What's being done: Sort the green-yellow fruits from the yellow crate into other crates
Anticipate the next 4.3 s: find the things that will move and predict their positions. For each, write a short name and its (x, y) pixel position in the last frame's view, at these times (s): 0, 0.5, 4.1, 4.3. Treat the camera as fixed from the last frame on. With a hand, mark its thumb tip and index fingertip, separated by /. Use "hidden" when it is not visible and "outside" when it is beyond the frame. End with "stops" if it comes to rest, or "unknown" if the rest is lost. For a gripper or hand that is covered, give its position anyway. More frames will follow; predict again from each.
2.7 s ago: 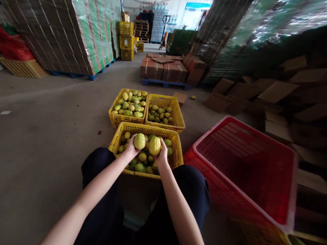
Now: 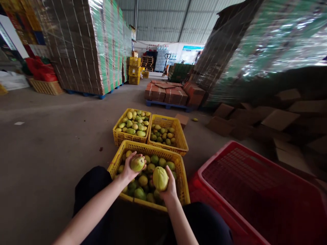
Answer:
left hand: (136, 153)/(139, 155) (141, 155)/(143, 159) (126, 192)/(120, 179) (125, 190)/(121, 181)
right hand: (163, 166)/(158, 169) (162, 163)/(156, 167) (162, 187)/(172, 190) (160, 185)/(170, 188)

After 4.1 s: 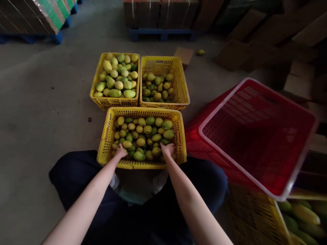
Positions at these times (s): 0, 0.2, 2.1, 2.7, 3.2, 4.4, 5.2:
large bumpy green fruit: hidden hidden (127, 126) (133, 127) (134, 123) (144, 121) (154, 126)
oval yellow-green fruit: hidden hidden (150, 125) (154, 120) (151, 123) hidden (141, 127)
left hand: (128, 154)/(121, 144) (127, 153)/(122, 146) (121, 120)/(128, 121) (141, 133)/(130, 117) (140, 128)/(132, 113) unknown
right hand: (161, 142)/(170, 142) (159, 141)/(169, 142) (150, 121)/(150, 121) (148, 124)/(156, 111) (147, 128)/(151, 115) (144, 121)/(141, 118) (166, 124)/(146, 120)

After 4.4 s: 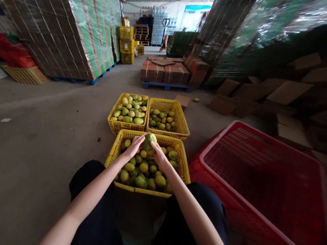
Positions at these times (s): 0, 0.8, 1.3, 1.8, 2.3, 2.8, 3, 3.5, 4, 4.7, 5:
large bumpy green fruit: (150, 142) (159, 143) (162, 138) (160, 139) (161, 149) (152, 154) (152, 157) (152, 157) (154, 160) (150, 152) (153, 150)
oval yellow-green fruit: hidden (148, 144) (143, 137) (146, 140) (145, 145) (136, 152) (137, 149) (135, 150) (141, 159) (137, 149) (137, 146)
right hand: (150, 141)/(147, 139) (168, 141)/(152, 139) (156, 144)/(166, 133) (154, 146)/(164, 134) (160, 156)/(166, 146) (159, 152)/(155, 150) (157, 145)/(151, 150) (157, 147)/(153, 151) (161, 151)/(155, 154) (151, 147)/(151, 147) (157, 142)/(153, 145)

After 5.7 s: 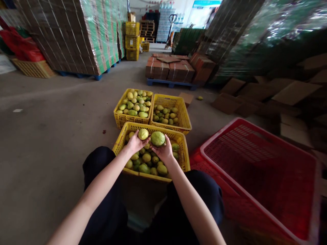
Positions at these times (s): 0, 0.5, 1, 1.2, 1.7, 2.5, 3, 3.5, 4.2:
large bumpy green fruit: (158, 139) (162, 133) (157, 137) (160, 135) (158, 134) (158, 135) (156, 136) (157, 141) (161, 140)
left hand: (139, 130)/(147, 130) (147, 134)/(140, 124) (147, 140)/(146, 127) (145, 139)/(141, 130) (141, 131)/(142, 129) (142, 130)/(141, 130) (142, 130)/(141, 132) (147, 135)/(146, 134) (151, 141)/(147, 131)
right hand: (163, 134)/(154, 135) (158, 137)/(165, 130) (154, 143)/(162, 132) (159, 145)/(164, 131) (166, 137)/(164, 133) (164, 137)/(162, 136) (165, 137)/(162, 135) (160, 140)/(156, 140) (156, 139)/(161, 134)

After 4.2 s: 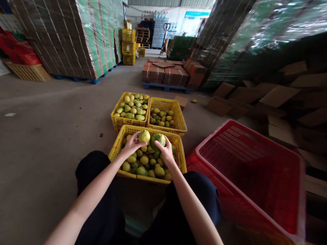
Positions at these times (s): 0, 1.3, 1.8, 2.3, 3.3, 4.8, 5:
large bumpy green fruit: (158, 142) (176, 142) (175, 144) (166, 131) hidden hidden hidden
oval yellow-green fruit: (144, 137) (137, 103) (134, 107) stops
left hand: (148, 143)/(144, 133) (140, 102)/(138, 99) (137, 110)/(136, 107) (111, 140)/(111, 135) (112, 118)/(109, 123) (115, 110)/(113, 113) (113, 109)/(110, 111)
right hand: (153, 141)/(157, 136) (181, 135)/(179, 137) (178, 136)/(178, 139) (172, 126)/(166, 127) (154, 132)/(156, 132) (143, 123)/(146, 121) (142, 118)/(143, 119)

